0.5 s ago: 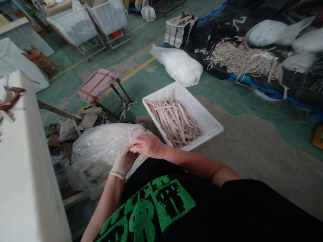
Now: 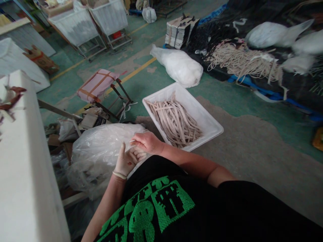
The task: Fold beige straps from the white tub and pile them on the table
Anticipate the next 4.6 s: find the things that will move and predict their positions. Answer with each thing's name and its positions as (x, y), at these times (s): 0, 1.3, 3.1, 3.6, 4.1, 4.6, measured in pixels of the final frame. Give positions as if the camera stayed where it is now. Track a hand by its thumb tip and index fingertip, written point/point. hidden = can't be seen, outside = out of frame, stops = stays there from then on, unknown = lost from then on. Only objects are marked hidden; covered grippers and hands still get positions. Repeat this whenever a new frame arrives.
single beige strap: (134, 143) (143, 163) hidden hidden hidden hidden
narrow clear plastic sleeve: hidden hidden hidden hidden (97, 126) (83, 129)
right hand: (129, 145)/(132, 145) (123, 142)/(121, 146) (153, 142)/(150, 140) (105, 158)/(105, 181) (83, 142)/(90, 149) (76, 145)/(92, 148)

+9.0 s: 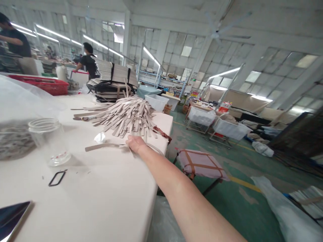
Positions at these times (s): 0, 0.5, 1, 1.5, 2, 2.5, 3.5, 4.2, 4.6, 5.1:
small bunch of beige straps: (119, 146) (279, 200) hidden hidden hidden hidden hidden hidden hidden hidden
right hand: (128, 143)/(128, 144) (266, 185)/(251, 185) unknown

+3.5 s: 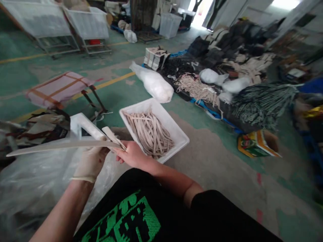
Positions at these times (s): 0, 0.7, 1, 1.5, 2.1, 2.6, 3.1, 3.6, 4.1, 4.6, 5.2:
small bunch of beige straps: (108, 141) (115, 149) (116, 155) (115, 157) (119, 160) (113, 162) (142, 139) (152, 155) (127, 137) (140, 126) (175, 115)
narrow clear plastic sleeve: (82, 124) (100, 139) hidden hidden hidden hidden (130, 155) hidden hidden hidden (132, 161)
left hand: (105, 138)/(106, 141) (117, 149)/(117, 152) (114, 149)/(118, 153) (111, 149)/(113, 152) (113, 151)/(116, 151) (116, 159)/(120, 161) unknown
right hand: (114, 152)/(115, 156) (120, 158)/(121, 162) (121, 161)/(122, 166) (120, 163)/(121, 168) (118, 164)/(121, 169) (119, 159)/(114, 157) (134, 159)/(135, 166) (149, 161)/(151, 171) (120, 147)/(128, 159) (131, 140)/(130, 137) (161, 123)/(165, 128)

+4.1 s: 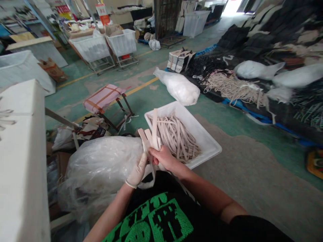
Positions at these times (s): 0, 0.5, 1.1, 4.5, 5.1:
small bunch of beige straps: (153, 140) (165, 130) (205, 120) (129, 131) (144, 145)
large clear plastic bag: (101, 168) (101, 168) (101, 168) (113, 162) (105, 170)
left hand: (149, 153)/(155, 160) (157, 160)/(158, 158) (158, 169)/(157, 161) (136, 172)/(134, 169) (98, 184)/(105, 167)
right hand: (146, 149)/(153, 161) (157, 143)/(155, 140) (188, 128)/(193, 133) (128, 137)/(128, 138) (138, 149)/(138, 152)

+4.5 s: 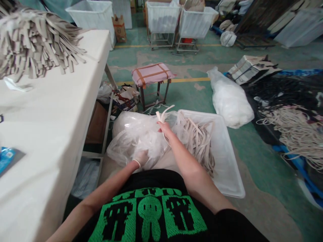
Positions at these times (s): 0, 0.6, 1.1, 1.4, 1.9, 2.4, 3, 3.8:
small bunch of beige straps: (161, 118) (174, 142) (147, 158) (156, 144) (166, 135) (161, 136) (163, 157) (161, 152)
narrow clear plastic sleeve: hidden (157, 153) (146, 183) (149, 182) (150, 172) (151, 152) (151, 159) (150, 153)
left hand: (148, 157)/(147, 154) (122, 150)/(132, 139) (122, 149)/(135, 140) (127, 150)/(139, 142) (134, 165)/(139, 145) (155, 158)/(153, 159) (142, 138)/(144, 143) (145, 143)/(148, 146)
right hand: (157, 123)/(157, 124) (168, 143)/(164, 145) (140, 172)/(142, 172) (144, 154)/(146, 157) (156, 142)/(154, 144) (152, 147)/(152, 152) (155, 171)/(155, 181) (154, 164)/(153, 172)

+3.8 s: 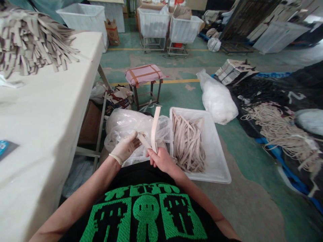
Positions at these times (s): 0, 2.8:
small bunch of beige straps: (153, 140) (169, 136)
narrow clear plastic sleeve: (143, 141) (161, 140)
right hand: (147, 150)/(147, 158) (161, 143)/(156, 148)

